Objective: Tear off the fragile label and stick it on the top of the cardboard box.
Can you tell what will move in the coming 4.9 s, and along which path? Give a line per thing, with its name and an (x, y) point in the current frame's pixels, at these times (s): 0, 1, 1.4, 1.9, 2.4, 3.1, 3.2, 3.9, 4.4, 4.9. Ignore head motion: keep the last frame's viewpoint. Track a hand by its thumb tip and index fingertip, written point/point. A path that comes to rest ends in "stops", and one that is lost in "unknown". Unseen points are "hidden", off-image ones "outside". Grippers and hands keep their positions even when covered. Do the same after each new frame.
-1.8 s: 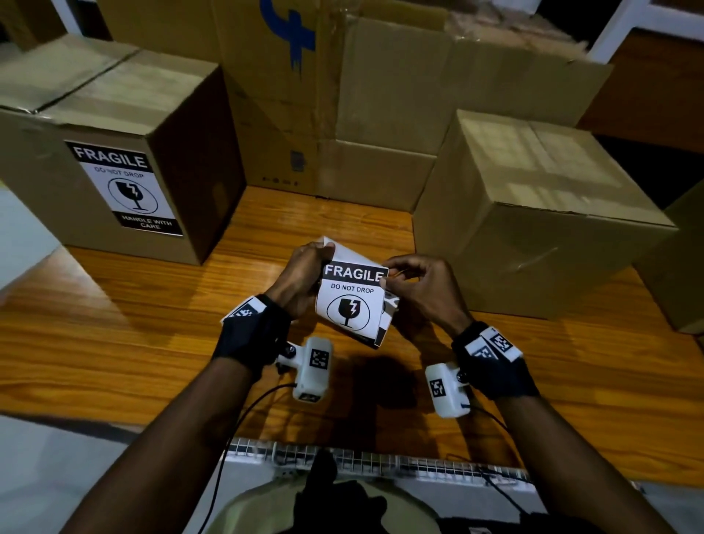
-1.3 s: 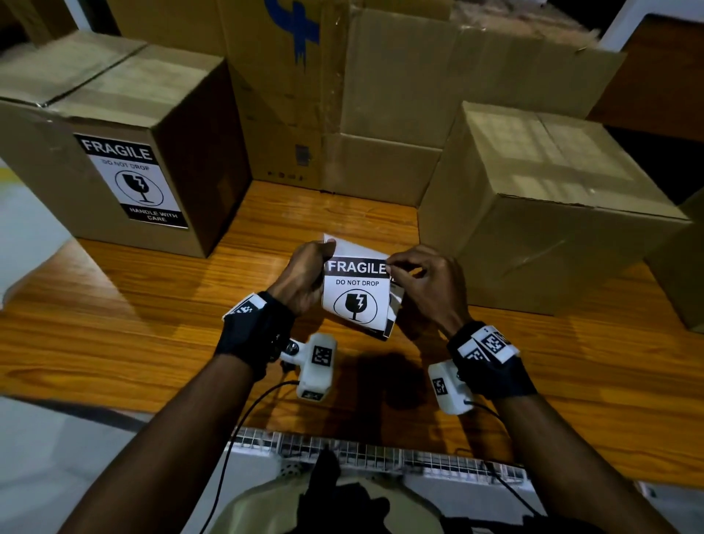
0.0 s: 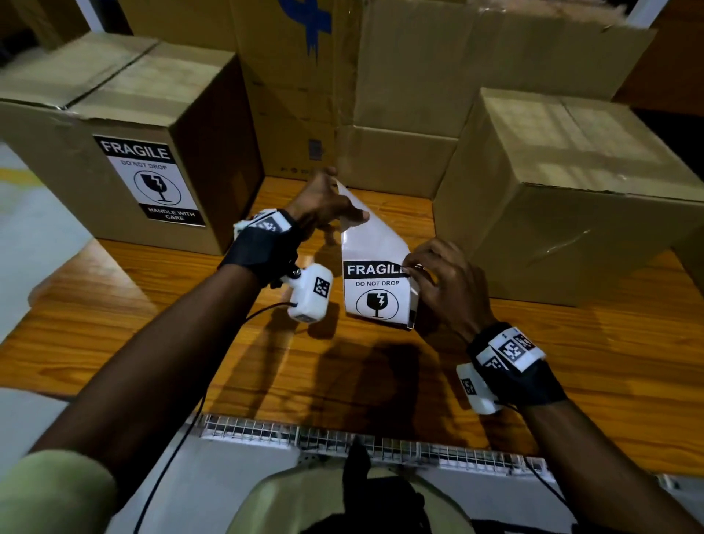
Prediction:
strip of fragile labels on white backing: (374, 255) (370, 236) (375, 240) (389, 262) (393, 260) (413, 275) (411, 271) (407, 277) (408, 277) (403, 303)
black and white fragile label: (376, 291) (425, 250) (420, 227) (427, 219) (435, 224) (448, 219) (446, 216) (456, 208) (447, 208) (442, 214)
left hand: (368, 212)/(334, 173) (356, 214)/(320, 181) (358, 224)/(372, 210) (368, 242)/(388, 229) (377, 236)/(384, 233) (384, 256)/(386, 219) (390, 259)/(390, 223) (409, 264)/(389, 220) (409, 270)/(391, 228) (398, 268)/(399, 221)
right hand: (412, 269)/(409, 266) (475, 258)/(482, 252) (471, 211)/(480, 204) (475, 198)/(491, 188) (489, 215)/(505, 203) (503, 197)/(518, 191) (504, 195)/(518, 189) (515, 187)/(532, 184) (501, 181)/(513, 175) (495, 192)/(511, 178)

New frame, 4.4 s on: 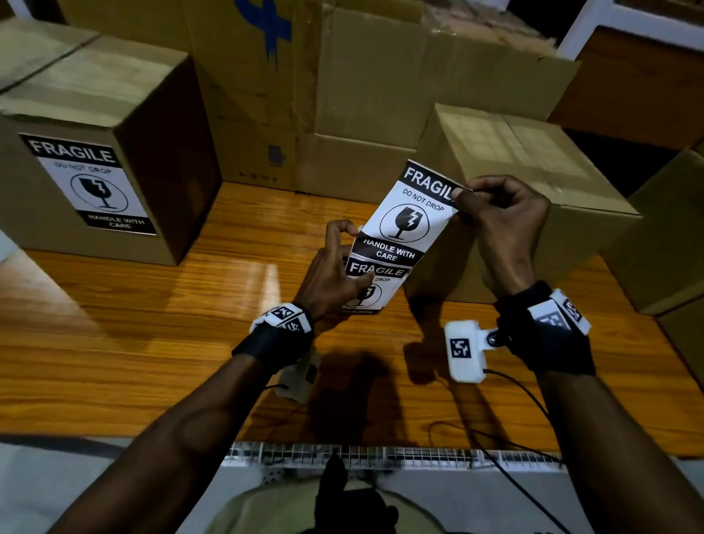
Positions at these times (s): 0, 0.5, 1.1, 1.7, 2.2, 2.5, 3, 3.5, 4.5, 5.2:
strip of fragile labels on white backing: (372, 284) (368, 310) (362, 285) (366, 252) (355, 247) (353, 261) stops
black and white fragile label: (408, 217) (404, 223) (406, 223) (437, 216) (427, 216) (406, 248) (432, 259) (523, 293) (569, 259) (524, 154)
left hand: (373, 277)/(355, 236) (362, 276)/(362, 229) (363, 214)/(356, 209) (348, 217)/(333, 197) (326, 213)/(313, 208) (294, 216)/(289, 222) (407, 223)/(409, 226) (501, 285)/(500, 289) (541, 244)/(523, 198) (500, 130)/(492, 113)
right hand: (457, 192)/(467, 187) (451, 202)/(465, 190) (456, 212)/(472, 198) (466, 218)/(489, 204) (471, 204)/(488, 192) (445, 222)/(456, 208) (479, 236)/(493, 220) (585, 281)/(604, 238) (619, 251)/(620, 228) (560, 142)/(563, 120)

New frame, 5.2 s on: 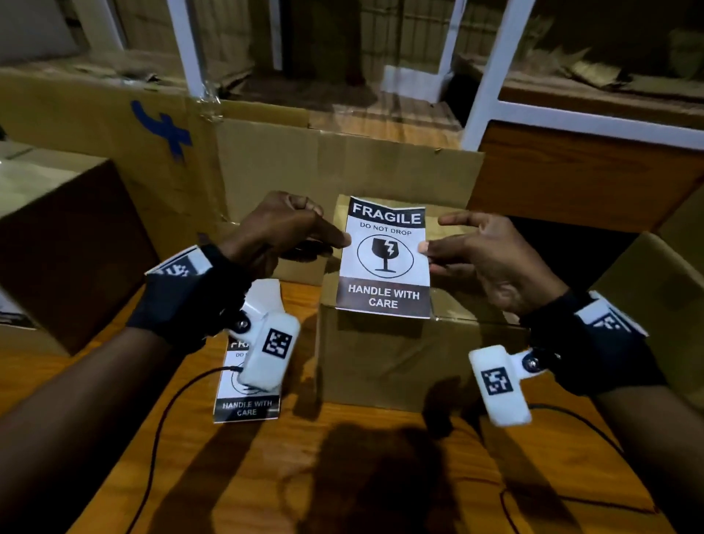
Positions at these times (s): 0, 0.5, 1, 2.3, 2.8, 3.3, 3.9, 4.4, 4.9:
black and white fragile label: (385, 258) (377, 258) (373, 260) (371, 266) stops
left hand: (346, 236)/(323, 222) (344, 244)/(322, 220) (343, 250)/(321, 222) (346, 259)/(328, 237) (352, 288)/(355, 234) (341, 307)/(363, 259) (362, 283)/(349, 233) (352, 256)/(348, 228) (345, 305)/(344, 238)
right hand: (419, 247)/(437, 219) (405, 253)/(428, 223) (398, 266)/(423, 219) (390, 266)/(410, 211) (391, 292)/(384, 242) (377, 310)/(364, 261) (396, 295)/(386, 270) (363, 274)/(382, 237) (391, 309)/(394, 248)

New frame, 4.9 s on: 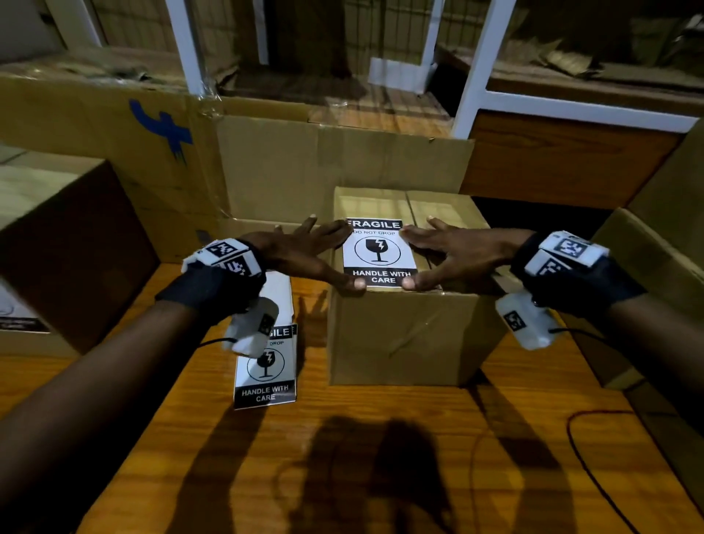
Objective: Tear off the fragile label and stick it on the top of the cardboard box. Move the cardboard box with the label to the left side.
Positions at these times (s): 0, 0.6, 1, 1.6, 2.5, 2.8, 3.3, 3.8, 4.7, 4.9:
black and white fragile label: (377, 253) (377, 253) (374, 338) outside outside outside outside outside hidden hidden
small taped cardboard box: (410, 286) (420, 285) (440, 310) (448, 476) outside outside outside outside hidden hidden
left hand: (362, 285)/(351, 226) (364, 248)/(353, 231) (351, 299)/(324, 216) (341, 431)/(334, 355) outside outside outside outside outside outside
right hand: (405, 286)/(398, 232) (472, 253)/(496, 226) (518, 356)/(554, 279) (581, 488)/(594, 388) outside outside outside outside outside outside

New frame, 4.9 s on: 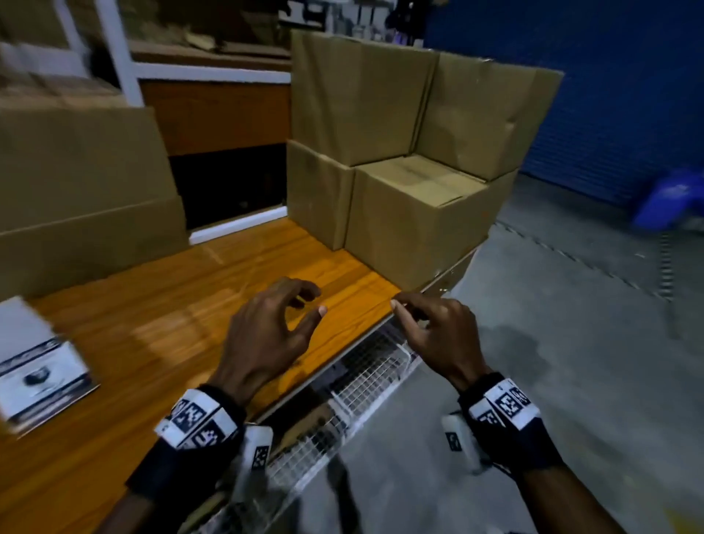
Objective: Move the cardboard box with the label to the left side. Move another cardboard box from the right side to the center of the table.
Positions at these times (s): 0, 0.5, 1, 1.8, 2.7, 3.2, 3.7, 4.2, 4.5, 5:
small plain cardboard box: (416, 220) (416, 220) (405, 227) (347, 254) (221, 274) (178, 255) (179, 260) (181, 254) (178, 264) (198, 264)
left hand: (326, 308)/(320, 297) (426, 191)/(410, 182) (456, 204)/(429, 188) (414, 239)/(372, 216) (210, 279)/(157, 256) (150, 249)/(98, 230) (85, 267)/(19, 226) (53, 253)/(22, 215) (61, 246)/(58, 236) (122, 218)/(114, 229)
right hand: (397, 304)/(395, 305) (462, 188)/(461, 186) (476, 184)/(479, 182) (441, 211)/(424, 193) (284, 255)/(273, 223) (228, 236)/(225, 204) (208, 188)/(212, 186) (199, 225)/(220, 178) (198, 225)/(209, 197) (230, 210)/(236, 185)

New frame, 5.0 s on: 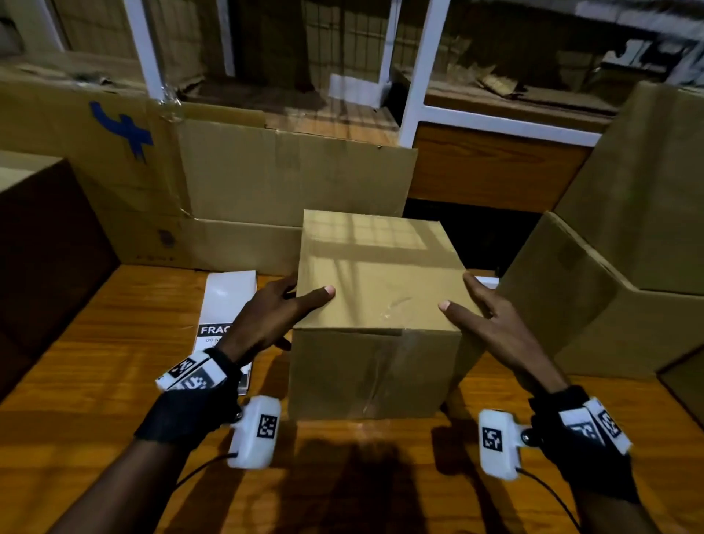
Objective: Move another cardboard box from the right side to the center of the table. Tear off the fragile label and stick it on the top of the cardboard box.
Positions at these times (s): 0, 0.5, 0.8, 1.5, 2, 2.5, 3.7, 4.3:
strip of fragile labels on white backing: (223, 319) (223, 319) (223, 319) (221, 324) (207, 323) (196, 320) (193, 318) (203, 320)
small plain cardboard box: (380, 314) (398, 307) stops
black and white fragile label: hidden hidden (178, 358) (205, 357) (192, 346) (181, 345) (176, 347) (160, 350)
left hand: (335, 282)/(325, 276) (256, 289)/(266, 301) (176, 348)/(175, 350) (206, 323)/(202, 314) (183, 314)/(181, 312) (174, 309)/(176, 312) (176, 304)/(178, 312) (176, 305)/(164, 320)
right hand: (446, 305)/(466, 269) (312, 322)/(316, 301) (215, 351)/(214, 343) (212, 338)/(225, 322) (196, 336)/(209, 313) (184, 328)/(186, 310) (203, 322)/(198, 322) (211, 344)/(198, 334)

